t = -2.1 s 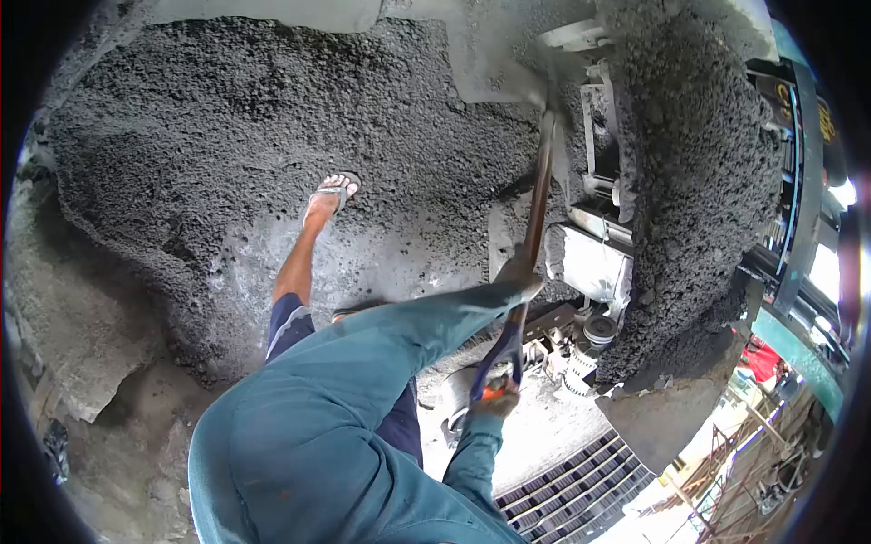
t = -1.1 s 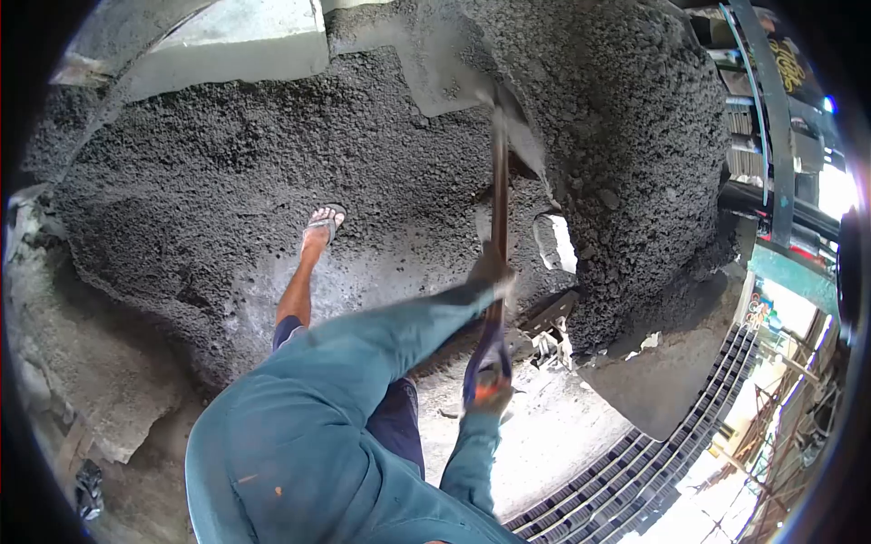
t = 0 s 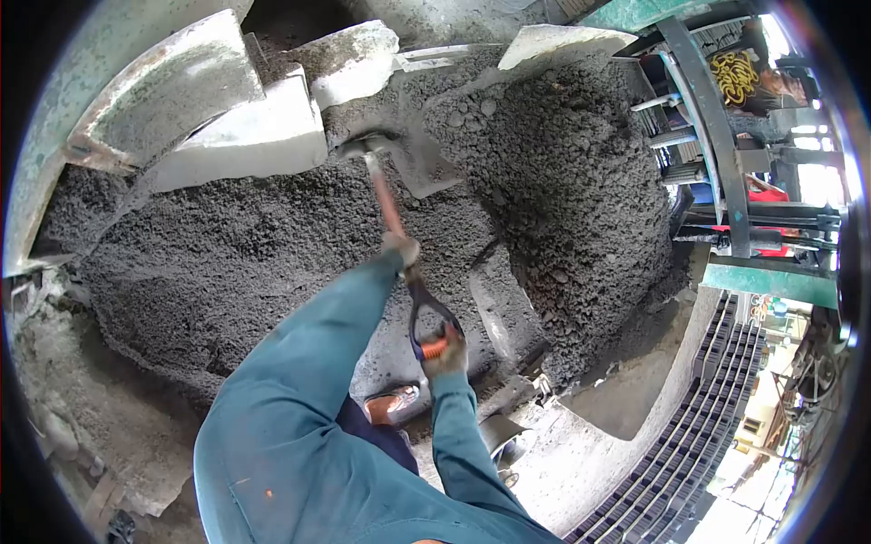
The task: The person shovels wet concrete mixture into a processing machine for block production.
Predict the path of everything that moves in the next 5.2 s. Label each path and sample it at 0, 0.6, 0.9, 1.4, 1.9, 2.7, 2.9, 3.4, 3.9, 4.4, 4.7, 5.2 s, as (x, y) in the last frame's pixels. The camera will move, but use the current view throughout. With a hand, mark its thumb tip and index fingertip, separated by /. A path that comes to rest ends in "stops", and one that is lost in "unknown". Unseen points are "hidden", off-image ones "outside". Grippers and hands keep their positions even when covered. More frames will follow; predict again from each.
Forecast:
shovel with wooden shaft and blue D-grip: (395, 231) (430, 310) (425, 396) (443, 458) (490, 412) (506, 384) (521, 384) (514, 380) (525, 374) (533, 361) (475, 401) (445, 395)
left hand: (414, 249)/(406, 249) (445, 329)/(438, 331) (417, 348)/(413, 357) (428, 452)/(419, 454) (461, 407)/(458, 408) (481, 380)/(477, 385) (491, 372)/(486, 377) (484, 375)/(480, 374) (490, 367)/(487, 367) (504, 356)/(500, 356) (446, 417)/(443, 418) (415, 396)/(412, 393)
right hand: (446, 331)/(442, 336) (472, 432)/(472, 430) (460, 529)/(466, 522) outside (454, 497)/(456, 490) (472, 465)/(474, 459) (490, 462)/(501, 458) (481, 463)/(483, 457) (502, 454)/(505, 450) (498, 439)/(498, 434) (432, 498)/(431, 497) (402, 468)/(402, 464)

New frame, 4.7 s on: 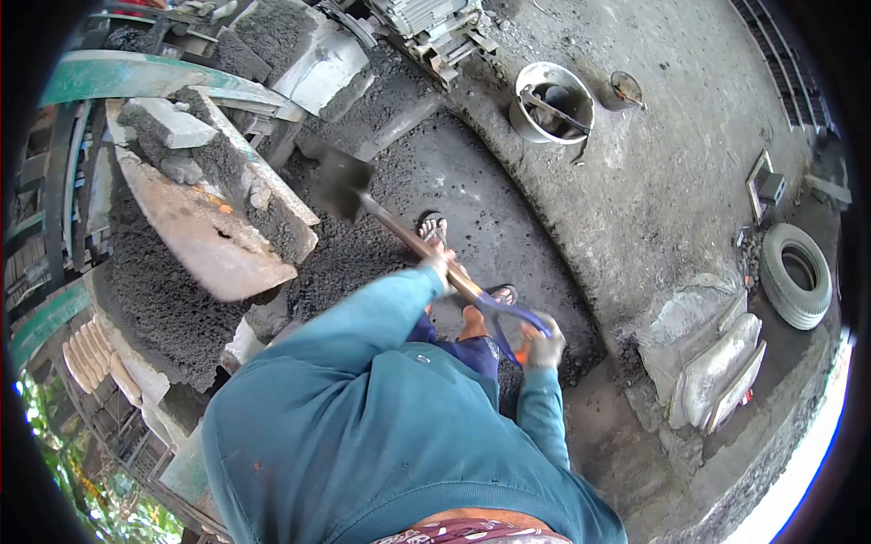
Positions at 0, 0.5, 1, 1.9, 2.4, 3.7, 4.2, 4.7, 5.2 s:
shovel with wooden shaft and blue D-grip: (410, 241) (421, 255) (444, 342) (383, 405) (391, 415) (298, 434) (417, 436) (259, 385) (268, 516)
left hand: (452, 249)/(451, 255) (443, 264)/(439, 268) (471, 324)/(474, 327) (363, 431)/(363, 426) (372, 488)/(386, 482) (288, 441)/(293, 447) (427, 459)/(423, 463) (238, 351)/(241, 357) (208, 464)/(239, 478)
right hand: (521, 323)/(529, 314) (474, 344)/(480, 331) (588, 391)/(585, 378) (569, 392)/(576, 381) (577, 416)/(576, 409) (537, 471)/(540, 465) (592, 489)/(592, 484) (465, 467)/(466, 460) outside

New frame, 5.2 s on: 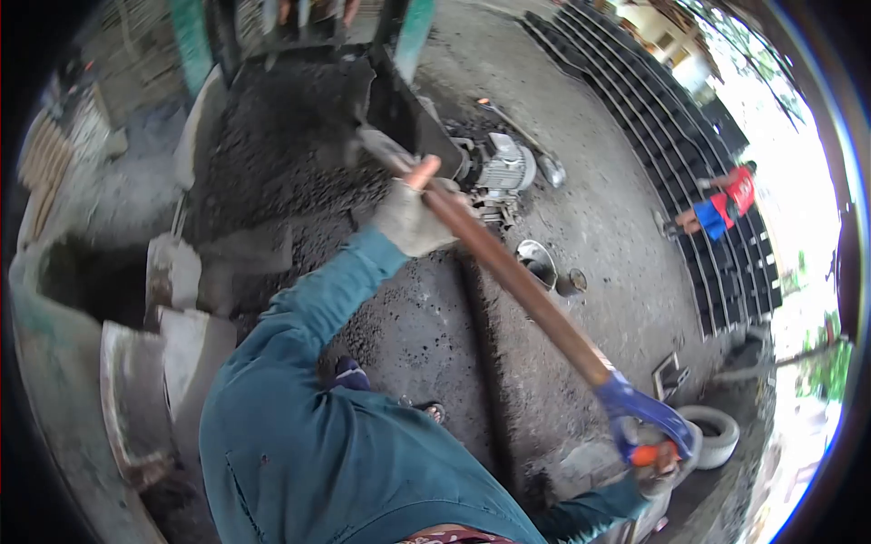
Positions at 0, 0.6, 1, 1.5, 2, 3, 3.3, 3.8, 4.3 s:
shovel with wooden shaft and blue D-grip: (449, 211) (373, 290) (308, 133) (383, 207) (383, 296) (394, 445) (424, 489) outside outside
left hand: (431, 160)/(445, 184) (333, 263)/(431, 260) (281, 121)/(313, 121) (357, 153)/(355, 163) (391, 267)/(389, 271) (362, 438)/(362, 439) (380, 484)/(385, 484) outside outside

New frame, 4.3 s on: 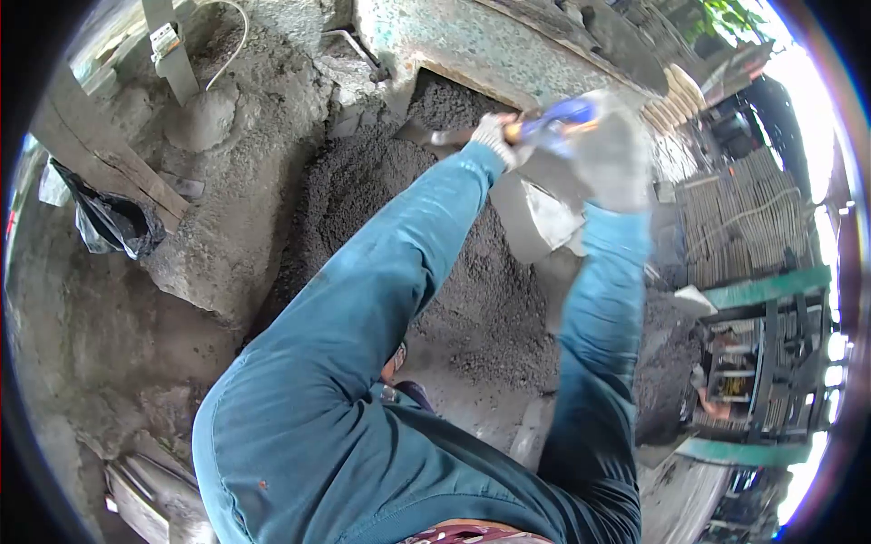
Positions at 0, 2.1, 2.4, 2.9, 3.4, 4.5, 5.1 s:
shovel with wooden shaft and blue D-grip: (483, 135) (268, 415) (298, 298) (352, 314) (569, 270) (286, 320) (384, 322)
left hand: (503, 118)/(510, 123) (239, 533)/(249, 534) (222, 387)/(229, 391) (236, 391)/(247, 400) (430, 250)/(427, 262) (201, 353)/(207, 356) (259, 350)/(268, 367)
right hand: (563, 136)/(574, 126) (255, 432)/(255, 433) (291, 292)/(292, 294) (345, 304)/(349, 305) (603, 266)/(598, 269) (286, 309)/(286, 312) (393, 306)/(395, 307)

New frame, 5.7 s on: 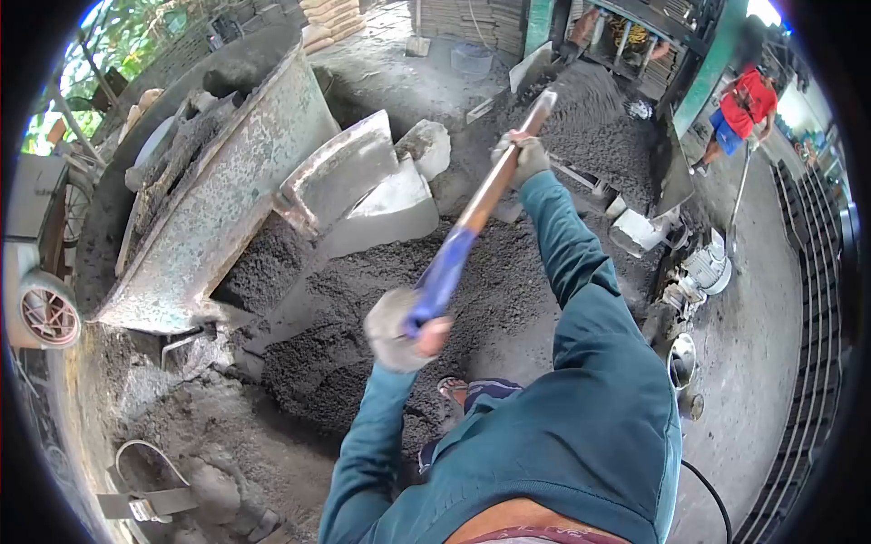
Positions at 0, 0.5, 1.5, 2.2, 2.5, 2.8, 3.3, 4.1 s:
shovel with wooden shaft and blue D-grip: (499, 177) (492, 305) (424, 453) (459, 282) (551, 162) (579, 247) (500, 452) (510, 466)
left hand: (449, 319)/(428, 316) (428, 476)/(441, 466) (453, 538)/(466, 534) (374, 443)/(394, 446) (520, 305)/(493, 289) (496, 380)/(489, 374) (502, 536)/(492, 542) (491, 485)/(496, 485)
right hand: (512, 137)/(513, 139) (493, 254)/(490, 257) (418, 448)/(420, 450) (450, 260)/(457, 264) (558, 111)/(559, 118) (580, 223)/(576, 225) (484, 430)/(482, 434) (534, 481)/(520, 479)

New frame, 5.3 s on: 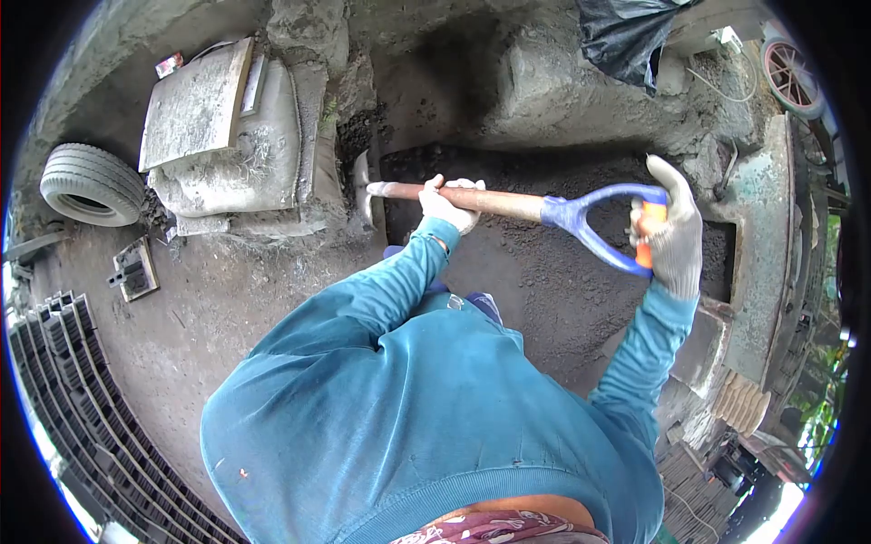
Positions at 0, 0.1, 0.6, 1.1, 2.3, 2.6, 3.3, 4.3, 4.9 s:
shovel with wooden shaft and blue D-grip: (460, 199) (449, 184) (460, 167) (503, 194) (465, 257) (493, 301) (434, 284) (482, 358) (513, 83)
left hand: (440, 175)/(448, 186) (422, 166)/(430, 175) (452, 150)/(454, 158) (514, 188)/(513, 192) (469, 245)/(466, 245) (495, 302)/(495, 303) (437, 297)/(438, 300) (478, 325)/(476, 330) (504, 28)/(493, 40)
right hand: (638, 214)/(647, 166) (611, 174)/(614, 131) (629, 172)/(632, 139) (524, 268)/(535, 236) (474, 343)/(488, 308) (523, 403)/(534, 391) (447, 372)/(450, 373) (552, 428)/(550, 431) (589, 320)/(580, 314)

